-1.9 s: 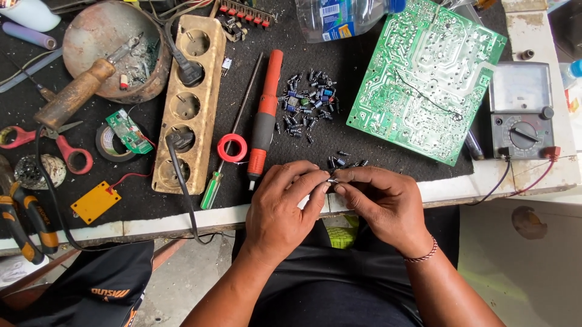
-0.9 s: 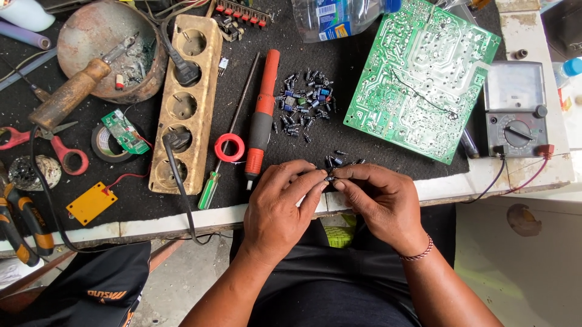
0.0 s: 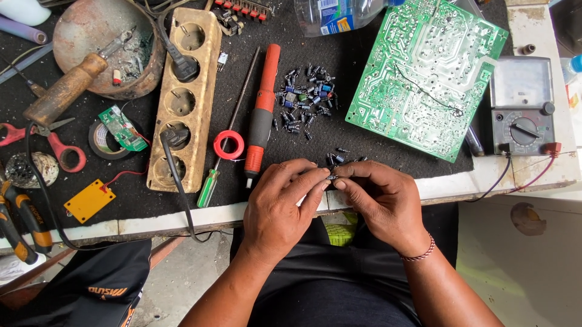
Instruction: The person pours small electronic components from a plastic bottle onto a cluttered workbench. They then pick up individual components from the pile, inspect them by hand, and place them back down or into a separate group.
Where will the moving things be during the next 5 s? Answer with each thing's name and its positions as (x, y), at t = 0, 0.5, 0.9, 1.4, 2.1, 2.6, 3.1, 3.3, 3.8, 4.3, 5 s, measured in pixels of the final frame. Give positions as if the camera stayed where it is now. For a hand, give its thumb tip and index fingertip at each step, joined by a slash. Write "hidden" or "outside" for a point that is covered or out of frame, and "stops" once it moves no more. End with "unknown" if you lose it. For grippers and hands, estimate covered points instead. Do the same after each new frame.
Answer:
left hand: (324, 178)/(330, 171) (326, 179)/(329, 172) (325, 177)/(329, 170) (324, 177)/(325, 164) (318, 177)/(320, 171) (319, 181)/(320, 173) (320, 179)/(317, 179) (319, 178)/(316, 176) (313, 179)/(315, 161) (318, 183)/(317, 164) (319, 176)/(319, 162)
right hand: (338, 178)/(337, 170) (340, 178)/(338, 168) (338, 178)/(337, 167) (337, 172)/(337, 162) (334, 160)/(333, 148) (299, 139)/(296, 133) (300, 139)/(300, 131) (304, 139)/(303, 135) (325, 180)/(326, 169) (325, 179)/(319, 172) (335, 169)/(332, 158)

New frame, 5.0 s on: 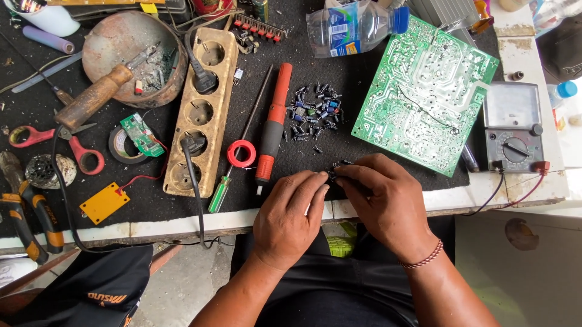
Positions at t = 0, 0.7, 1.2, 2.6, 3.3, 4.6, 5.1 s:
left hand: (327, 184)/(327, 171) (326, 187)/(325, 185) (323, 189)/(319, 176) (324, 189)/(329, 180) (325, 191)/(328, 182) (328, 192)/(330, 183) (328, 194)/(332, 187)
right hand: (342, 178)/(339, 168) (322, 135)/(314, 135) (322, 137)/(322, 130) (340, 192)/(340, 182) stops

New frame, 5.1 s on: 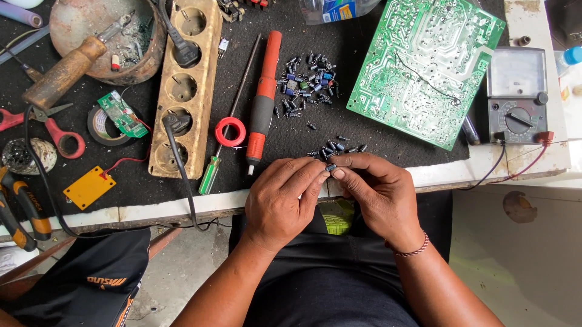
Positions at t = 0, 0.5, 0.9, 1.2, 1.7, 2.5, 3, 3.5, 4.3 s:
dark blue capacitor: (331, 168) (330, 167) (330, 167) (331, 169) (351, 148) hidden hidden hidden hidden
small dark capacitor: hidden hidden hidden hidden hidden (342, 145) (370, 163) (367, 172) hidden
left hand: (323, 173)/(327, 165) (324, 173)/(325, 166) (325, 174)/(327, 167) (325, 174)/(327, 167) (326, 169)/(324, 164) (332, 149)/(335, 135) (366, 167)/(371, 155) (365, 175)/(367, 162) (318, 108)/(327, 98)
right hand: (337, 169)/(335, 159) (336, 166)/(333, 154) (336, 168)/(331, 157) (337, 173)/(334, 160) (358, 152)/(360, 145) (363, 149)/(361, 142) (373, 167)/(372, 153) (372, 171)/(370, 158) (358, 153)/(357, 140)

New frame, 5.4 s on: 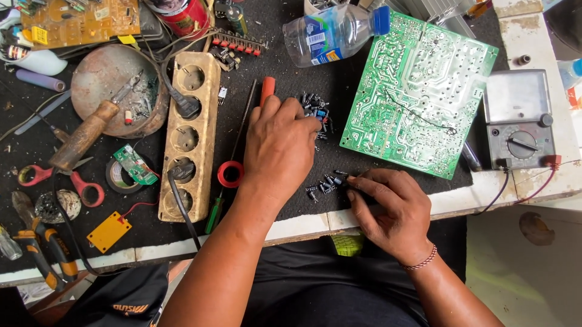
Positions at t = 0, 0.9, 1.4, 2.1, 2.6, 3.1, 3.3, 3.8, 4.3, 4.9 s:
left hand: (312, 136)/(317, 133) (301, 183)/(302, 171) (304, 155)/(311, 145) (308, 151)/(315, 143) (314, 160)/(322, 148) (311, 163)/(318, 153) (308, 161)/(316, 152) (298, 180)/(306, 174) (311, 164)/(312, 158) (308, 166)/(309, 164)

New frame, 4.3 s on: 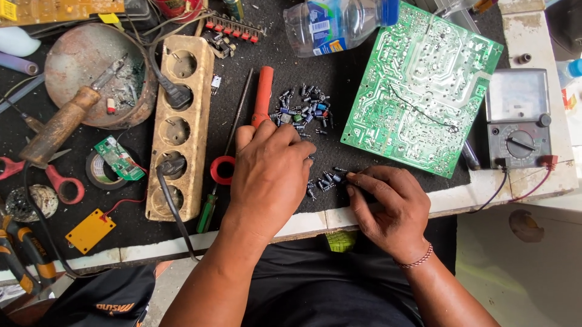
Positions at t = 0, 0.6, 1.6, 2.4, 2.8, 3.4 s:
left hand: (310, 162)/(312, 155) (308, 164)/(308, 162) (310, 131)/(315, 117) (295, 116)/(292, 100) (287, 104)/(296, 97) (299, 97)/(305, 78)

